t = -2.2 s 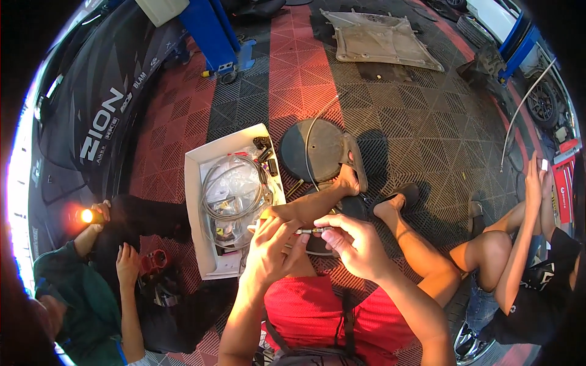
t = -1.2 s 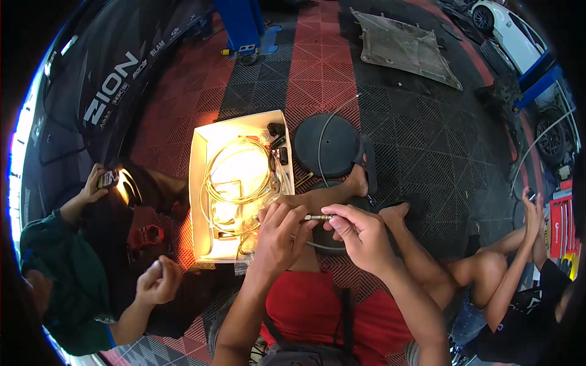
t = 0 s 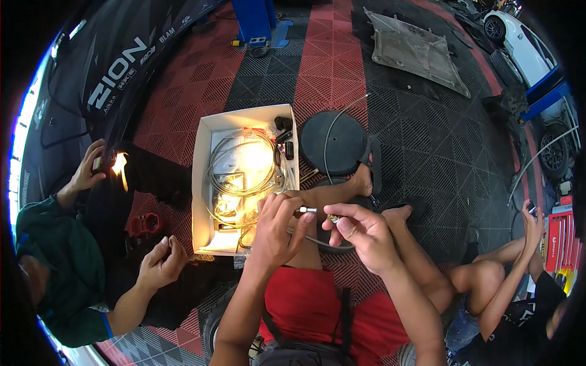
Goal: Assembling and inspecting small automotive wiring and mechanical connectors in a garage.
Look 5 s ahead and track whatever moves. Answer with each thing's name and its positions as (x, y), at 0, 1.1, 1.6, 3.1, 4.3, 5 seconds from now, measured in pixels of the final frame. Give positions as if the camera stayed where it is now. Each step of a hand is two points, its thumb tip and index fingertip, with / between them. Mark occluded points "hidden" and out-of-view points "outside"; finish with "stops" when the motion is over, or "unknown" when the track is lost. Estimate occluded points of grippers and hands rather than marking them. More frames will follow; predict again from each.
braided steel hose: (337, 248) (321, 242) (315, 237) (287, 238) (247, 165) (278, 270)
small brass fitting: (333, 219) (321, 217) (349, 234) (412, 319) (403, 313) (405, 299)
left hand: (311, 216)/(303, 206) (298, 217)/(293, 211) (214, 200)/(216, 198) (338, 234)/(334, 216) (245, 200)/(245, 190) (269, 251)/(265, 242)
right hand: (338, 222)/(326, 209) (324, 223)/(317, 207) (353, 242)/(347, 228) (413, 322)/(413, 313) (405, 318)/(405, 308) (408, 300)/(404, 294)

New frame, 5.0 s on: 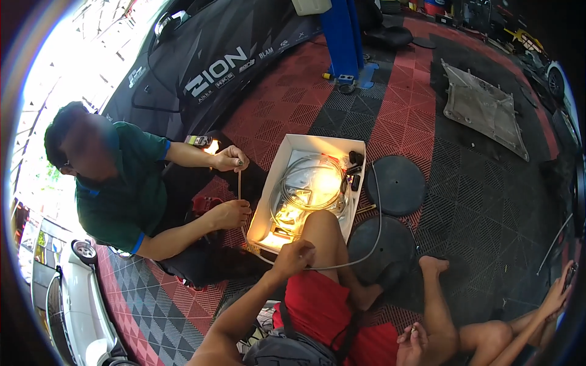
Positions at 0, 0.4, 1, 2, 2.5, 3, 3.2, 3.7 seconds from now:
braided steel hose: (316, 268) (289, 268) stops
small brass fitting: (413, 328) (409, 321) (401, 317) (326, 260) (285, 232) (312, 234) stops
left hand: (314, 249)/(313, 243) (355, 226)/(366, 226) (341, 253)/(349, 258) (264, 285)/(259, 280) (265, 285)/(261, 281) (264, 286)/(260, 282) (265, 285)/(261, 281) (290, 254)/(293, 248)
right hand: (415, 331)/(414, 324) (409, 325)/(411, 315) (402, 322)/(403, 311) (337, 271)/(334, 259) (303, 243)/(301, 232) (323, 240)/(320, 232) (320, 242)/(317, 232) (316, 242)/(315, 234)

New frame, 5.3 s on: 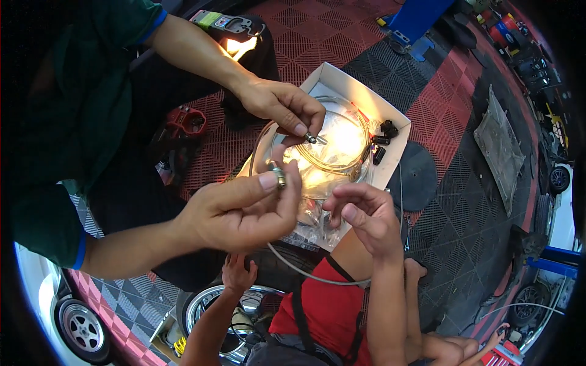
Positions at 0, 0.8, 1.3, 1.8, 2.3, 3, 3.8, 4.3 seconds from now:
right hand: (346, 211)/(334, 190) (342, 215)/(341, 208) stops

